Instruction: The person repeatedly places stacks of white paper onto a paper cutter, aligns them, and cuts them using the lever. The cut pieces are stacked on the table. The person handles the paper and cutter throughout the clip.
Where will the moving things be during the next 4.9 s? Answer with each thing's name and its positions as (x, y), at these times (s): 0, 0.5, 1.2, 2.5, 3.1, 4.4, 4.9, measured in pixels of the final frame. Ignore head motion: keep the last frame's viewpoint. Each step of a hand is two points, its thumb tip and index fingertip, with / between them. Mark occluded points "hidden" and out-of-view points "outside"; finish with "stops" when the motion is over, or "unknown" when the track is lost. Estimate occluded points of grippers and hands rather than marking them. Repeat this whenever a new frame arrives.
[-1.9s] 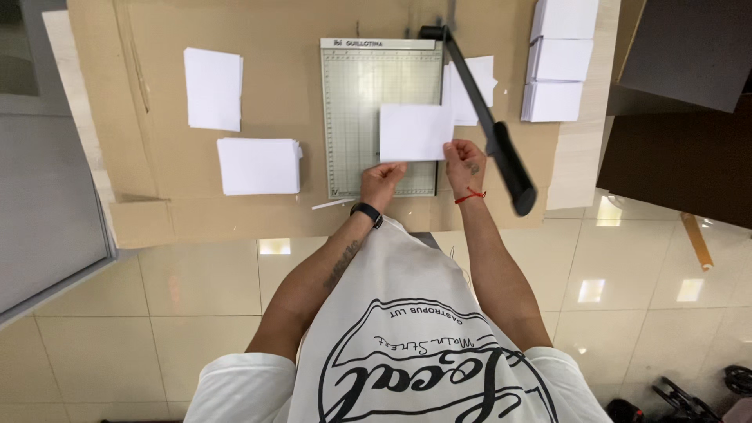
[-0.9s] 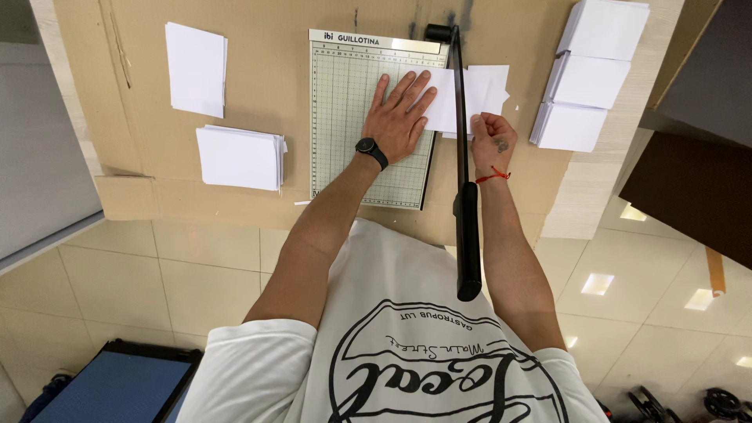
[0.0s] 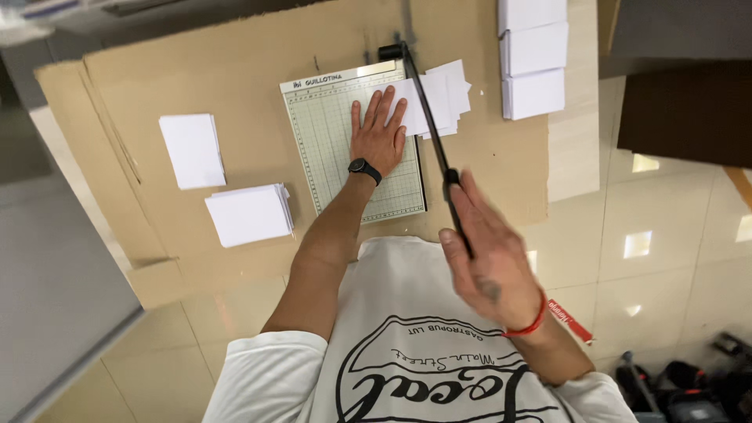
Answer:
black paper cutter lever: (443, 159) (423, 157) (456, 162) stops
small stack of white paper cards: (452, 92) (452, 92) (452, 92) (488, 195) (446, 228) (342, 190) (341, 196)
left hand: (406, 128)/(407, 99) (414, 127)/(412, 98) (410, 129)/(409, 100) (480, 203)/(485, 167) (437, 236)/(435, 221) (346, 193)/(326, 184) (338, 192)/(329, 189)
right hand: (442, 244)/(436, 205) (426, 244)/(433, 241) (446, 271)/(450, 199) (484, 232)/(479, 233) (457, 230)/(463, 218) (361, 187)/(356, 179) (356, 190)/(354, 183)

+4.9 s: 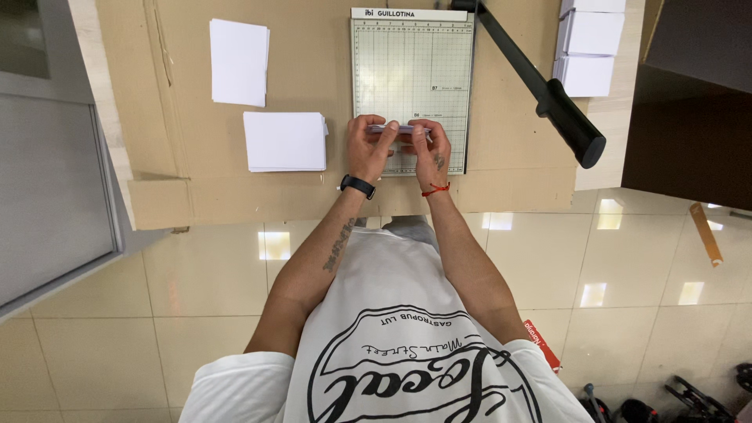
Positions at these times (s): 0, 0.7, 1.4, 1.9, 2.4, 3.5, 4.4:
small stack of white paper cards: (398, 128) (398, 127) (398, 126) (400, 137) (402, 131) (553, 126) (551, 121)
left hand: (398, 122)/(383, 123) (389, 130)/(384, 113) (383, 122)/(393, 118) (386, 141)/(400, 125) (390, 146)/(400, 135) (538, 129)/(529, 129) (507, 165)/(503, 163)
right hand: (416, 124)/(411, 120) (413, 132)/(409, 120) (422, 117)/(406, 118) (412, 136)/(407, 125) (419, 141)/(414, 137) (573, 130)/(571, 134) (542, 149)/(550, 158)

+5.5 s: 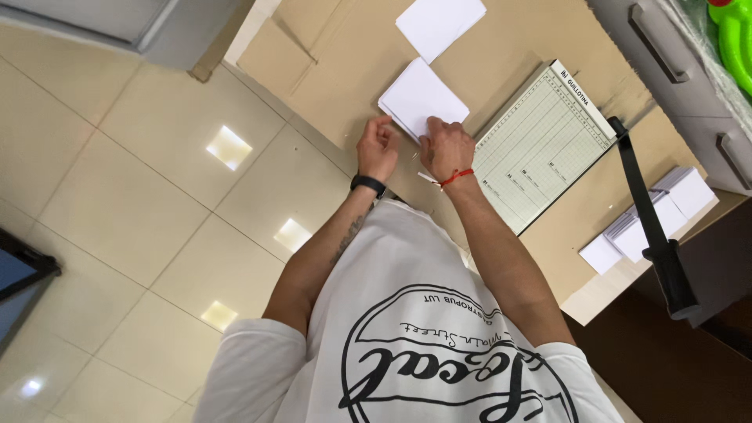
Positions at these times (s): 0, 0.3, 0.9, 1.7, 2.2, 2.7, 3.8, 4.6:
white paper sheets: (424, 99) (423, 95) (425, 94) (428, 99) (427, 99) (426, 100) (558, 194) (598, 175)
left hand: (394, 134)/(391, 121) (394, 130)/(385, 109) (390, 128)/(378, 93) (411, 119)/(411, 114) (408, 119)/(409, 114) (412, 115)/(412, 128) (519, 203)/(517, 200) (580, 177)/(601, 161)
right hand: (423, 141)/(430, 131) (421, 137)/(433, 123) (417, 133)/(431, 113) (425, 127)/(434, 112) (423, 129)/(432, 112) (422, 140)/(430, 116) (564, 221)/(563, 220) (602, 197)/(598, 199)

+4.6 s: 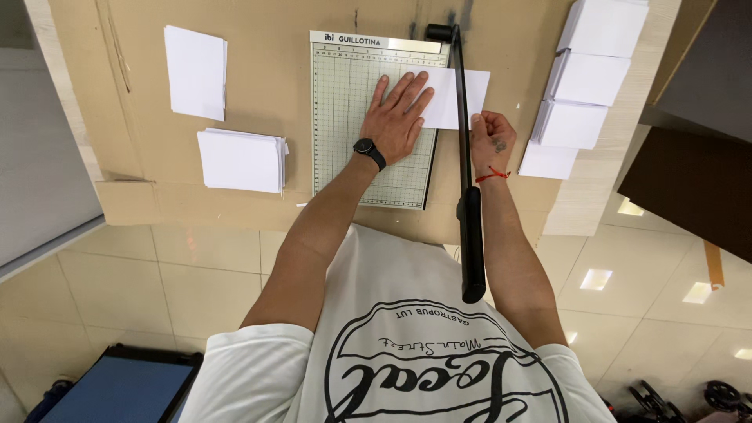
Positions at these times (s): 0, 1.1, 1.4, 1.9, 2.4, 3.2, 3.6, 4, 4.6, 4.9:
black paper cutter lever: (465, 168) (465, 168) (450, 188) (441, 165) (460, 182) stops
white paper sheets: (448, 99) (448, 105) (448, 105) (454, 108) (453, 109) (470, 107) stops
left hand: (422, 119)/(432, 87) (430, 128)/(444, 102) (429, 130)/(440, 104) (439, 134)/(447, 108) (434, 131)/(444, 104) (403, 161)/(403, 131) (349, 194)/(346, 169) (275, 237)/(269, 220) (240, 199)/(220, 181) (230, 201)/(206, 186)
right hand: (477, 113)/(474, 116) (565, 171)/(539, 151) (433, 270)/(455, 245) (418, 243)/(428, 260) (439, 209)/(438, 202) (472, 145)/(477, 146) (324, 184)/(328, 184) (252, 205)/(244, 187) (247, 195)/(236, 176) (244, 196)/(235, 174)

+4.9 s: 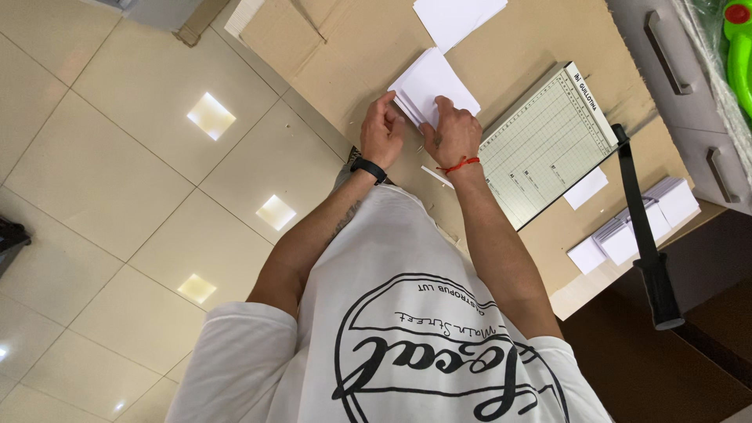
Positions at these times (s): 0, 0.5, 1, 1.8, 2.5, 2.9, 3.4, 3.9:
white paper sheets: (437, 87) (433, 86) (436, 87) (484, 137) (573, 193) (582, 186) (585, 187) (594, 189)
left hand: (399, 119)/(394, 89) (398, 120)/(393, 88) (409, 109)/(407, 101) (456, 133)/(454, 143) (559, 175)/(562, 157) (575, 187)/(591, 175) (577, 190)/(596, 178) (577, 193)/(597, 180)
right hand: (424, 126)/(440, 103) (419, 124)/(433, 97) (423, 125)/(433, 101) (487, 178)/(484, 173) (581, 215)/(578, 217) (580, 205)/(575, 207) (586, 206)/(581, 207) (644, 237)/(635, 234)

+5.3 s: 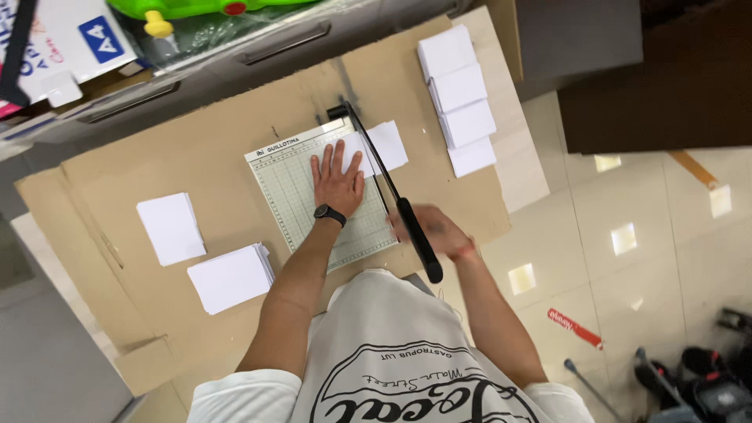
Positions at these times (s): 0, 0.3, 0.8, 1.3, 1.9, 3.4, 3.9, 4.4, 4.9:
left hand: (361, 168)/(360, 149) (370, 173)/(368, 154) (352, 211)/(338, 186) (326, 276)/(319, 261) (250, 331)/(241, 326) (208, 319)/(186, 316) (207, 324)/(188, 318) (196, 333)/(179, 323) (207, 320)/(196, 315)
right hand: (387, 235)/(386, 229) (378, 170)/(374, 172) (406, 160)/(407, 165) (299, 250)/(299, 250) (251, 298)/(239, 287) (215, 307)/(229, 291) (212, 312)/(228, 294) (217, 304)/(226, 293) (207, 310)/(225, 292)

